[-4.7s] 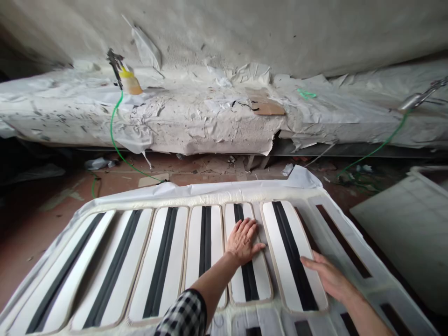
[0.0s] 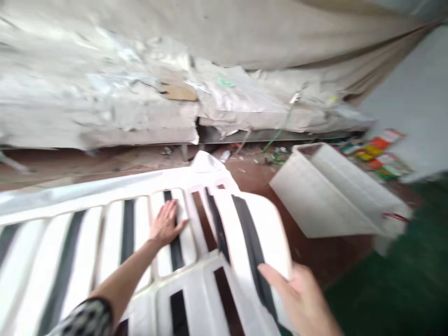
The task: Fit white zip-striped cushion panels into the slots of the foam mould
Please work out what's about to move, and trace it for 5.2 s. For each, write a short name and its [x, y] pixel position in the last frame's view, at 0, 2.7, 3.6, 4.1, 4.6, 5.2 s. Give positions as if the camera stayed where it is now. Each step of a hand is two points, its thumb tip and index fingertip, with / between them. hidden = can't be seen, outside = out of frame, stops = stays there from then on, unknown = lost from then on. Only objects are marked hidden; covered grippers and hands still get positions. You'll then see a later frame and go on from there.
white zip-striped cushion panel: [253, 252] [203, 219] stops
left hand: [185, 220]/[177, 204] [187, 212]/[183, 197] [188, 213]/[189, 199] [189, 214]/[190, 201] [190, 214]/[190, 201] [196, 216]/[192, 201]
right hand: [258, 267]/[255, 278] [201, 209]/[203, 210] [243, 213]/[249, 218] [244, 217]/[249, 224] [203, 248]/[210, 228] [219, 239]/[222, 231]

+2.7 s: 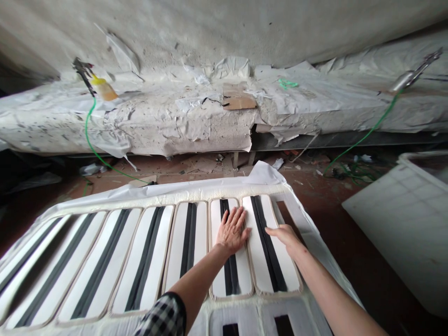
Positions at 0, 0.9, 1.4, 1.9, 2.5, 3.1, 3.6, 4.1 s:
left hand: [251, 229]/[247, 211] [250, 230]/[251, 215] [252, 233]/[254, 217] [254, 233]/[253, 217] [261, 237]/[255, 218] [265, 260]/[259, 230] [259, 271]/[262, 238] [262, 273]/[263, 239]
right hand: [266, 230]/[267, 231] [325, 250]/[333, 258] [327, 257]/[332, 268] [271, 284]/[280, 260] [293, 280]/[295, 268] unknown

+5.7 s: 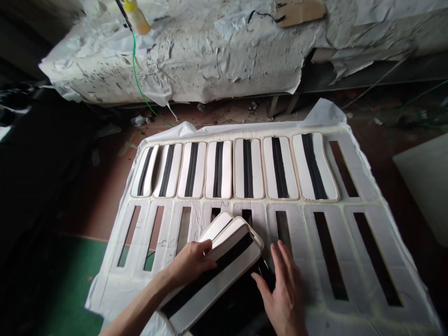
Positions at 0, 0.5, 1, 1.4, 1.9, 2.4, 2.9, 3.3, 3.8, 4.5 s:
white zip-striped cushion panel: [214, 273] [361, 235] outside outside [417, 153] [400, 154] [395, 157] [379, 158] [375, 159] [383, 153]
left hand: [215, 266]/[207, 263] [252, 236]/[254, 219] [329, 184]/[327, 162] [330, 174]/[327, 151] [328, 164]/[325, 148] [328, 162]/[324, 148] [330, 161]/[325, 150] [335, 161]/[331, 146] [335, 161]/[333, 147] [338, 165]/[331, 147]

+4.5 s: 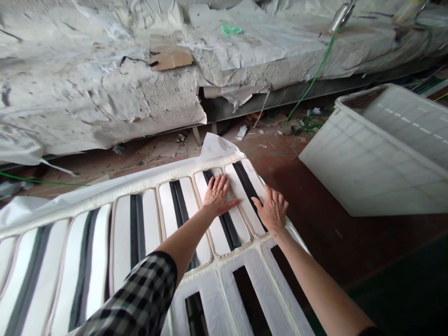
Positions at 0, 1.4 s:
left hand: [240, 199]/[230, 179] [245, 224]/[238, 204]
right hand: [255, 197]/[266, 186] [248, 272]/[250, 244]

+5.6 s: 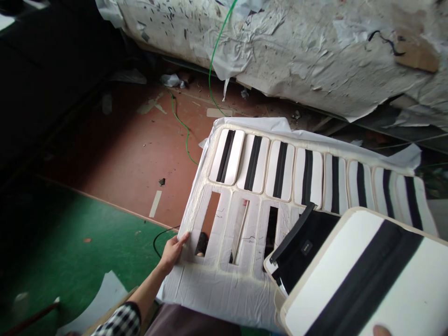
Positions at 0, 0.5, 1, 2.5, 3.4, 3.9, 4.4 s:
white zip-striped cushion panel: hidden hidden [237, 236] [206, 220] stops
white zip-striped cushion panel: hidden hidden [289, 249] [289, 249] [317, 275] [282, 261] [250, 249]
left hand: [189, 233]/[189, 239] [187, 227]/[186, 235] [182, 226]/[188, 231] [199, 214]/[201, 203] [217, 226]/[228, 211] [217, 231]/[227, 210] [219, 226]/[226, 209]

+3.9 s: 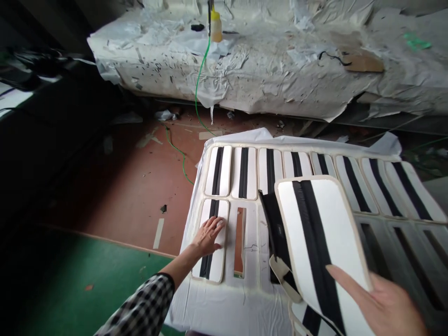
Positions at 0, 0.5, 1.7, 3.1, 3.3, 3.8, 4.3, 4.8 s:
white zip-striped cushion panel: [284, 265] [251, 258] [244, 247] stops
white zip-striped cushion panel: hidden [321, 264] [321, 264] [332, 277] [345, 295] [329, 282] [314, 269] [300, 257]
left hand: [220, 248]/[226, 224] [221, 242]/[225, 223] [228, 240]/[231, 222] [253, 248]/[255, 230] [256, 247]/[254, 228] [258, 247]/[263, 232] stops

